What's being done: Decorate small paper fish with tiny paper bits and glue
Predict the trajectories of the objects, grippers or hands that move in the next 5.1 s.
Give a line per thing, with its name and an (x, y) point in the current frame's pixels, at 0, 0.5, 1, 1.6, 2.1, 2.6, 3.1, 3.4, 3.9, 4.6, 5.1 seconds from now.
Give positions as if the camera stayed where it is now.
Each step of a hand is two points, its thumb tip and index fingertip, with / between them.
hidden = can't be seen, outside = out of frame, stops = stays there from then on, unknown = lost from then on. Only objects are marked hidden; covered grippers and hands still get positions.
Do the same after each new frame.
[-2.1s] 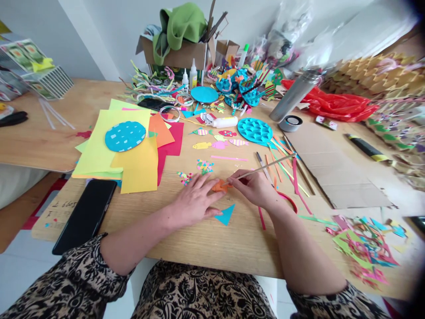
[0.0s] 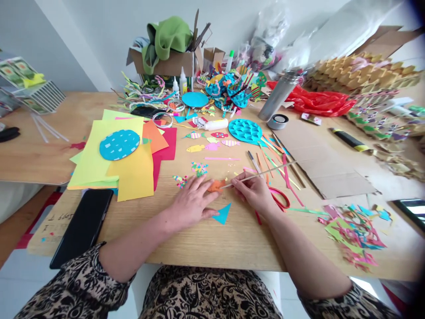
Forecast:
thin wooden stick: (260, 174) (260, 173) (261, 173) (268, 179) (269, 191) (266, 190) (271, 186) (268, 189) (267, 197) (273, 192) (263, 196)
right hand: (230, 180)/(233, 186) (230, 180)/(233, 187) (229, 181)/(232, 186) (231, 187)/(229, 186) (232, 191)/(228, 192) (229, 188)/(224, 187) (231, 188)/(227, 186) (231, 191)/(226, 190) (231, 193)/(225, 192) (232, 190)/(226, 187) (229, 192)/(221, 190)

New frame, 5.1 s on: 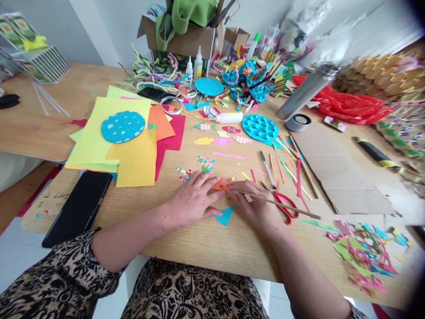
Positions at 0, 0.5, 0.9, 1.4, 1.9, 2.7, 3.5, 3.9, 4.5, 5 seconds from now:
thin wooden stick: (274, 203) (283, 202) (274, 202) (282, 197) (279, 196) (293, 198) (267, 194) (277, 196) (286, 190) (308, 192)
right hand: (236, 193)/(227, 190) (239, 189)/(232, 186) (236, 189)/(229, 186) (238, 191)/(233, 188) (237, 193)/(232, 190) (240, 189)/(238, 183) (230, 188)/(223, 184) (235, 187)/(229, 183) (242, 188)/(238, 186) (252, 183)/(252, 181)

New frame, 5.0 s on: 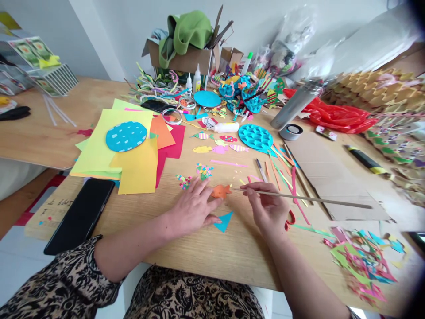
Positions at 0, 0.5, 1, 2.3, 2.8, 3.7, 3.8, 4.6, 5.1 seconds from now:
thin wooden stick: (299, 198) (284, 182) (290, 182) (311, 165) (267, 181) (254, 177) (256, 178) stops
left hand: (221, 222)/(223, 199) (223, 219)/(221, 198) (215, 193)/(215, 185) (236, 234)/(219, 217) (233, 229)/(216, 213) (227, 215)/(213, 201) (226, 211)/(212, 199) (208, 182)/(202, 175) (211, 184)/(211, 172)
right hand: (248, 189)/(247, 187) (262, 179)/(260, 181) (274, 181)/(271, 184) (261, 153)/(249, 154) (247, 167)/(240, 167) (238, 173)/(232, 174) (240, 171)/(234, 172) (244, 170)/(238, 170) (244, 170)/(238, 170)

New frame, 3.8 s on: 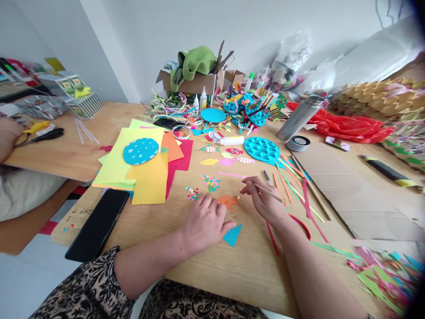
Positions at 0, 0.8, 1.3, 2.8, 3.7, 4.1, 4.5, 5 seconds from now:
thin wooden stick: (264, 191) (268, 190) (266, 189) (267, 189) (271, 186) (283, 173) (254, 163) (253, 169)
left hand: (235, 224)/(220, 211) (215, 194)/(210, 187) (219, 196)/(218, 184) (222, 199)/(221, 187) (218, 193)/(215, 187) (230, 213)/(225, 207) (237, 231)/(229, 214) (237, 235)/(233, 210)
right hand: (247, 183)/(242, 184) (251, 182)/(245, 182) (250, 182)/(245, 183) (251, 181)/(245, 182) (252, 180)/(245, 181) (253, 173)/(248, 187) (238, 161)/(232, 172) (233, 169)/(231, 173)

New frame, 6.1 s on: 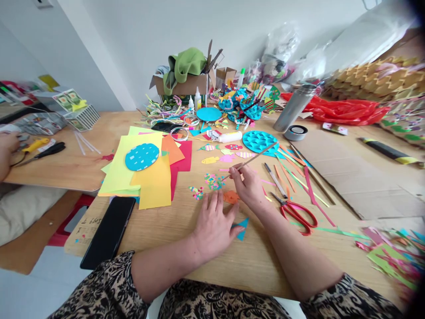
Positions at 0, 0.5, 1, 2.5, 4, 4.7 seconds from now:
thin wooden stick: (250, 160) (246, 162) (248, 162) (260, 171) (254, 174) (252, 176)
right hand: (231, 168)/(230, 176) (230, 168)/(228, 174) (232, 166)/(231, 173) (243, 179)/(241, 187) (238, 182)/(237, 189) (241, 182)/(240, 190)

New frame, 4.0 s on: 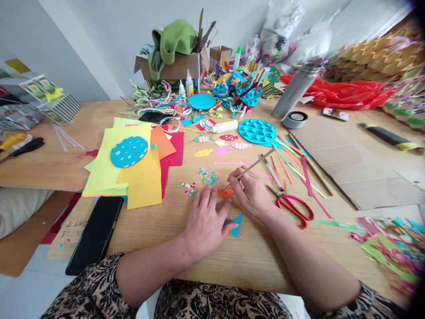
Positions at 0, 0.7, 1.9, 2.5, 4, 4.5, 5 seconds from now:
thin wooden stick: (249, 168) (247, 170) (247, 169) (246, 168) (248, 161) (259, 159) (262, 163)
left hand: (236, 224)/(229, 199) (236, 224)/(229, 199) (237, 225)/(229, 199) (236, 224)/(230, 199) (236, 213)/(225, 196) stops
right hand: (232, 177)/(230, 184) (234, 177)/(234, 186) (233, 178)/(233, 187) (232, 178)/(234, 188) (233, 172)/(237, 184) (242, 162)/(239, 175) (239, 165)/(235, 170)

